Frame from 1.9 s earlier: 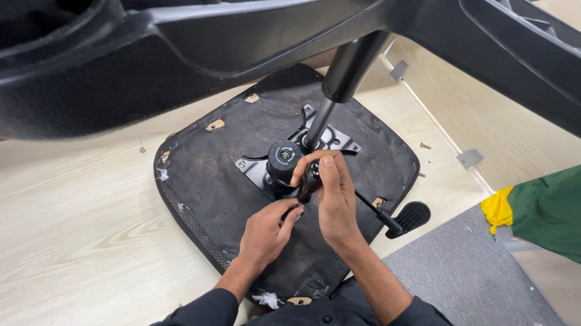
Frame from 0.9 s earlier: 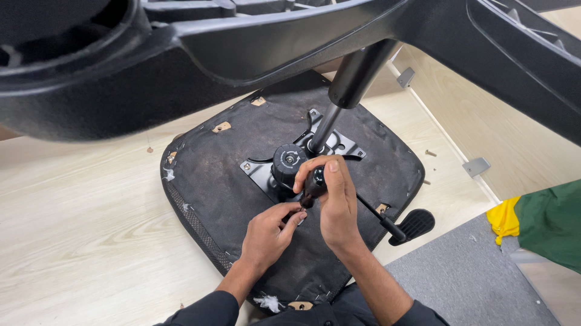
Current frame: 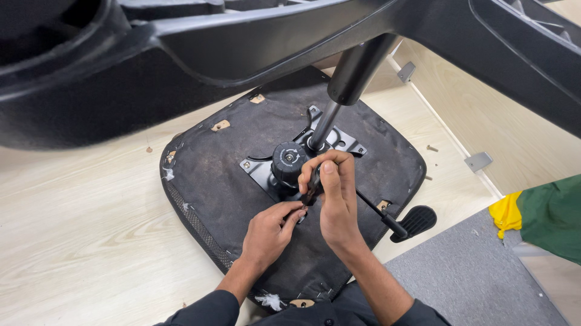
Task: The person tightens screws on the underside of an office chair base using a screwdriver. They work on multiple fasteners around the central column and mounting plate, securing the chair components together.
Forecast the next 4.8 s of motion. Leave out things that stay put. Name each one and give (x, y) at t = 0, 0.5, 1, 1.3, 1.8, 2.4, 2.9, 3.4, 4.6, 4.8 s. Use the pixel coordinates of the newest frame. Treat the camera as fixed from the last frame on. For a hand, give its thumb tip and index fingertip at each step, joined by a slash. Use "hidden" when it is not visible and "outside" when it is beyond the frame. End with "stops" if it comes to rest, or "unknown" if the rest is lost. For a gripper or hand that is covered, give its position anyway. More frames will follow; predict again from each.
right hand: (333, 164)/(316, 164) (329, 166)/(316, 165) (337, 158)/(304, 169) (326, 161)/(309, 166) (317, 163)/(309, 164) (318, 165)/(310, 167) (325, 162)/(307, 162) (324, 161)/(313, 161) (326, 166)/(310, 168) (330, 165)/(302, 173)

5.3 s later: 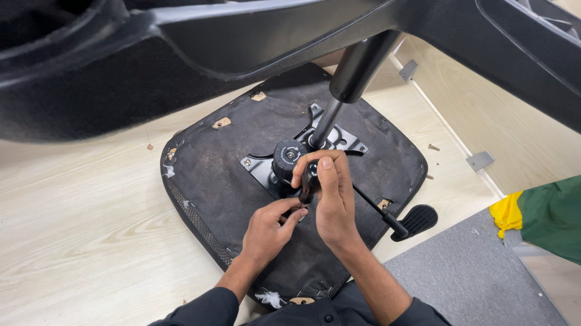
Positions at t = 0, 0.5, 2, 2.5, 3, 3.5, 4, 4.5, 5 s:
right hand: (329, 160)/(310, 165) (326, 158)/(310, 162) (319, 163)/(302, 169) (320, 160)/(294, 174) (322, 156)/(300, 167) (321, 152)/(305, 161) (322, 153)/(314, 156) (327, 156)/(303, 164) (323, 157)/(299, 166)

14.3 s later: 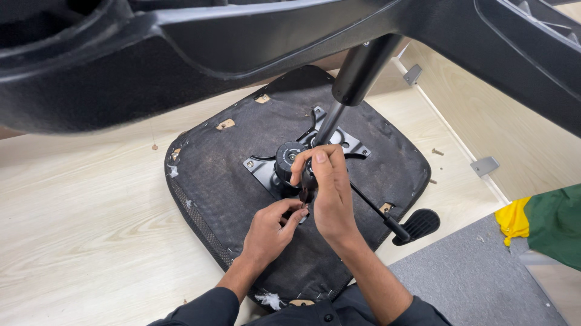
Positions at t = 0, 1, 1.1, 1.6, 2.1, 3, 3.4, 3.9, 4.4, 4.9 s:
right hand: (324, 154)/(305, 163) (323, 162)/(308, 164) (320, 161)/(312, 160) (318, 160)/(307, 159) (325, 155)/(301, 164) (319, 159)/(317, 156) (327, 157)/(302, 165) (323, 155)/(305, 159) (315, 157)/(305, 159) (317, 163)/(304, 165)

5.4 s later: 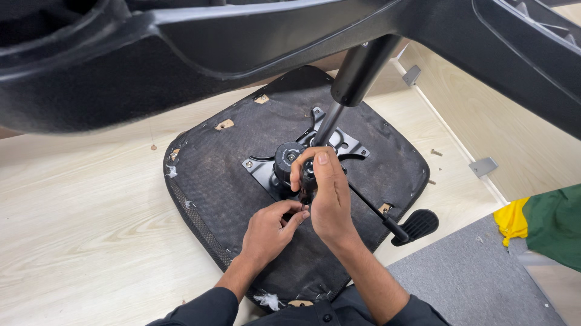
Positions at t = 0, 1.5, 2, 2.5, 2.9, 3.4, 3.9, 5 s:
black-handled screwdriver: (308, 185) (352, 204) (325, 213) (315, 216) (318, 212) (333, 193) (354, 185) (345, 127)
small metal screw: hidden hidden hidden hidden (309, 212) (323, 186) (328, 190) (328, 190)
left hand: (308, 214)/(304, 208) (309, 216)/(304, 209) (306, 225)/(304, 209) (303, 213)/(303, 207) (306, 218)/(304, 208) (308, 215)/(304, 202) (317, 225)/(307, 206) (304, 159)/(303, 150)
right hand: (323, 155)/(301, 167) (321, 192)/(333, 198) (308, 213)/(313, 203) (307, 220)/(310, 209) (311, 215)/(320, 205) (323, 190)/(330, 185) (357, 156)/(358, 161) (323, 102)/(336, 105)

